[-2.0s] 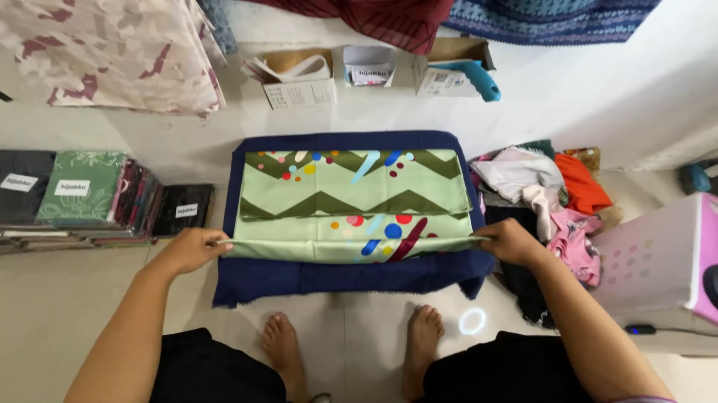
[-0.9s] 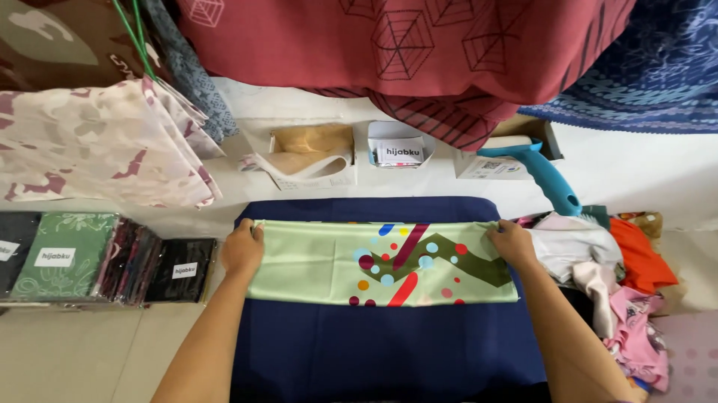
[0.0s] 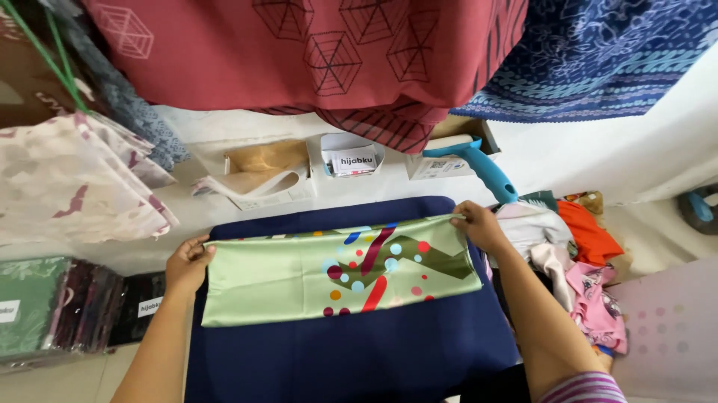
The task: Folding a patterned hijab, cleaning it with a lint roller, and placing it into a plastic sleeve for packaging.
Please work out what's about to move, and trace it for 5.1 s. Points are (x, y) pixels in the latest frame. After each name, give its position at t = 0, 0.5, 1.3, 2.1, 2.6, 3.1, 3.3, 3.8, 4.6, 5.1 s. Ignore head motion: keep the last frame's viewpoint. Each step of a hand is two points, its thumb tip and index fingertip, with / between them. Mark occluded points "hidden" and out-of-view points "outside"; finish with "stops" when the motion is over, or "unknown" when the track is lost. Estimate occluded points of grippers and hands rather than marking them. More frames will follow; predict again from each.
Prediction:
light green patterned hijab: (340, 274) (356, 257) (352, 290) stops
blue-handled lint roller: (478, 161) (478, 161) (478, 161) (478, 161) (478, 161) (471, 146) (513, 123) (288, 312) (466, 253) (368, 253)
left hand: (214, 247)/(207, 239) (157, 274)/(155, 267) (227, 275)/(223, 269) (284, 330)/(280, 289) (262, 294)/(252, 270) (288, 293)/(278, 264) (256, 290)/(241, 261) (241, 348)/(236, 292) (255, 319)/(235, 280) (292, 279)/(281, 255)
right hand: (451, 222)/(454, 215) (533, 220)/(528, 215) (458, 234)/(461, 234) (422, 291)/(420, 259) (519, 193)/(504, 200) (473, 161)/(479, 145) (530, 155)/(541, 133) (312, 308)/(299, 300) (502, 256)/(489, 240) (396, 249)/(382, 242)

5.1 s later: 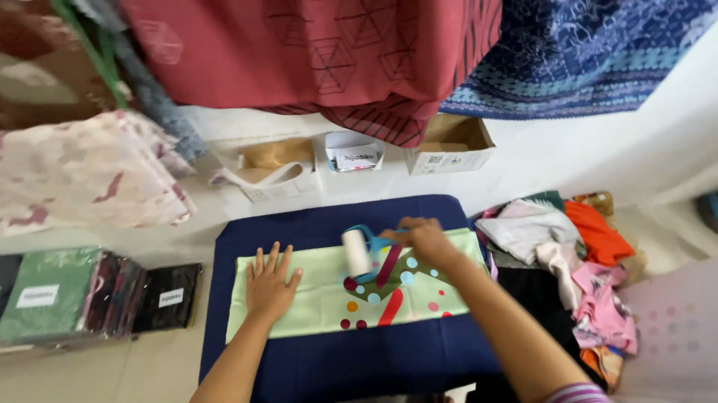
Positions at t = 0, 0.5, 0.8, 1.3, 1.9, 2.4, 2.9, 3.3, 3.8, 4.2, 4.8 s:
light green patterned hijab: (357, 288) (357, 288) (357, 288) (357, 288) (357, 288) (357, 288) (362, 290) (354, 298) (356, 293) (292, 302) (358, 285)
blue-handled lint roller: (372, 247) (492, 239) (383, 281) (452, 278) (502, 174) (469, 160) stops
left hand: (300, 270)/(290, 248) (300, 270)/(290, 247) (304, 278)/(290, 251) (306, 301)/(292, 273) (287, 280)/(270, 257) (257, 288)/(236, 289) (263, 298)/(245, 289) (251, 304)/(254, 283) (246, 296)/(236, 257) (173, 305)/(164, 264) (370, 275)/(349, 229)
right hand: (399, 244)/(386, 237) (527, 249)/(515, 230) (417, 278)/(397, 269) (485, 276)/(466, 264) (531, 214)/(535, 181) (473, 176)/(485, 169) (356, 257)/(350, 232) (331, 302)/(340, 260) (332, 300)/(338, 259) (342, 297)/(345, 257) (411, 246)/(410, 246)

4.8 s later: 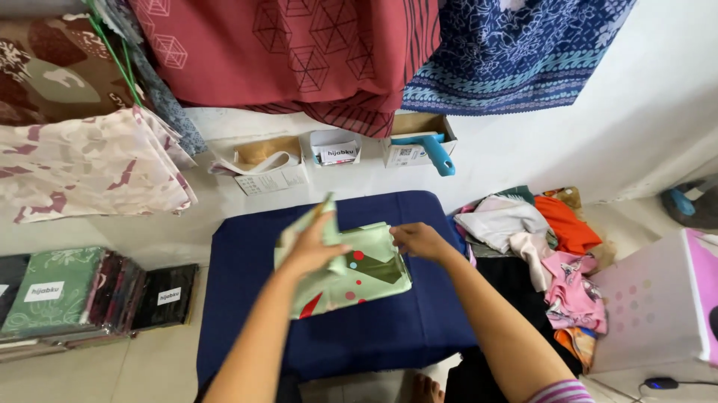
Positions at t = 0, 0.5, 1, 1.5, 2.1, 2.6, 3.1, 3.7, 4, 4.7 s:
light green patterned hijab: (342, 263) (358, 265) (358, 266) (350, 266) (354, 267) (357, 262) (310, 256) (333, 235) (338, 239) (343, 286)
left hand: (352, 250)/(333, 214) (402, 235)/(390, 215) (346, 264)/(337, 240) (340, 274)/(326, 244) (323, 283)/(309, 263) (308, 299)/(300, 310) (247, 245)/(250, 233) (278, 200)/(276, 199) (301, 280)/(298, 276) (331, 298)/(319, 272)
right hand: (391, 230)/(391, 232) (394, 234)/(395, 233) (407, 262)/(411, 242) (373, 252)/(379, 225) (326, 243)/(320, 223) (298, 250)/(292, 242) (342, 210)/(338, 197) (376, 196)/(372, 191) (392, 261)/(383, 263) (351, 300)/(348, 272)

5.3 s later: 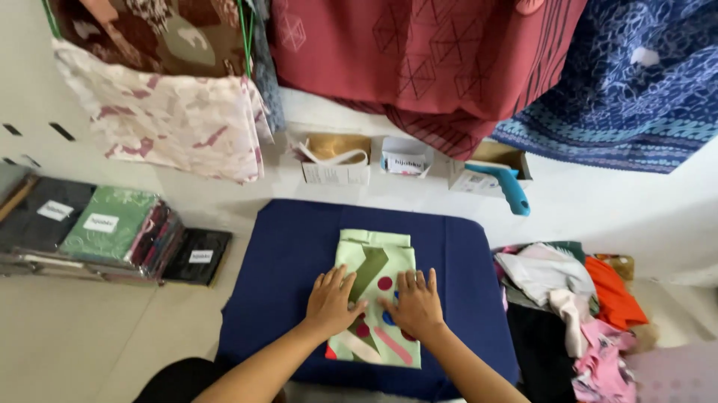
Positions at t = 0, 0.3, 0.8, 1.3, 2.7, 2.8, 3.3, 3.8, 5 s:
left hand: (366, 297)/(353, 272) (366, 278)/(361, 253) (362, 257)/(359, 241) (355, 254)/(357, 242) (378, 266)/(372, 242) (379, 269)/(373, 244) (360, 298)/(355, 268) (359, 297)/(360, 281) (330, 300)/(335, 294)
right hand: (381, 296)/(400, 269) (379, 277)/(397, 253) (397, 262)/(404, 245) (401, 264)/(399, 248) (383, 266)/(387, 241) (382, 266)/(394, 242) (372, 305)/(376, 269) (380, 316)/(380, 287) (418, 327)/(405, 311)

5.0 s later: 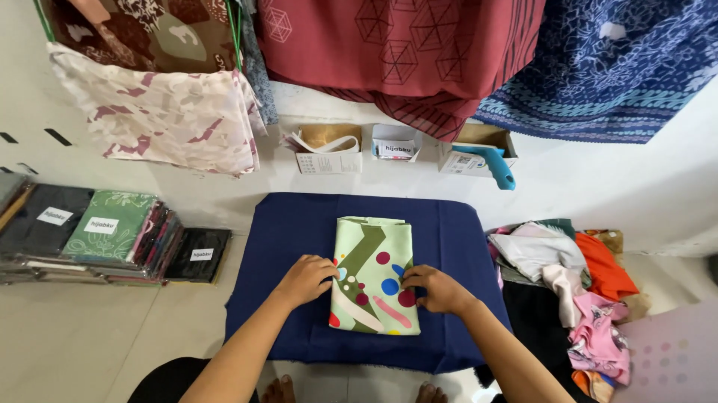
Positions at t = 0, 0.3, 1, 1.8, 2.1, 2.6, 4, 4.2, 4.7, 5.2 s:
light green patterned hijab: (374, 275) (373, 273) (370, 251) (371, 246) (372, 242) (376, 243) (468, 255) (464, 262) (462, 274) (458, 282)
left hand: (330, 284)/(335, 278) (331, 280)/(336, 276) (330, 248)/(332, 251) (335, 231)/(331, 256) (339, 245)/(333, 252) (344, 239)/(330, 239) (431, 256)/(435, 244) (424, 272)/(433, 271) (449, 271)/(449, 254) (445, 294)/(438, 261)
right hand: (416, 304)/(403, 290) (412, 293)/(400, 290) (407, 256)/(396, 247) (401, 234)/(403, 251) (404, 238)/(407, 239) (407, 236)/(419, 231) (501, 268)/(495, 255) (501, 282)/(491, 276) (458, 273)/(458, 253) (452, 282)/(464, 257)

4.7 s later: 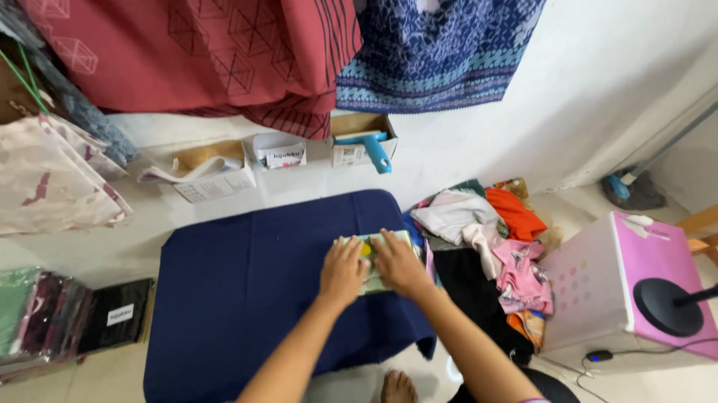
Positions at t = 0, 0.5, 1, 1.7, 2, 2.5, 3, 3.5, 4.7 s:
clear plastic sleeve: hidden hidden hidden (147, 203) (220, 281) (236, 258) (291, 237) (262, 267) (258, 263)
clear plastic sleeve: hidden hidden hidden (92, 227) (186, 299) (202, 274) (221, 313) stops
left hand: (366, 261)/(363, 244) (369, 283)/(358, 252) (202, 188)/(189, 184) (78, 201)/(85, 209) (161, 252)/(173, 269) (165, 265)/(176, 263) (201, 309)/(189, 297) (256, 277)/(256, 261) (229, 276)/(231, 274)
right hand: (376, 259)/(372, 240) (376, 268)/(384, 241) (379, 272)/(380, 238) (335, 259)/(328, 236) (275, 265)/(266, 259) (285, 234)/(289, 239) (293, 231)/(292, 234) (267, 274)/(267, 258) (289, 256)/(283, 249)

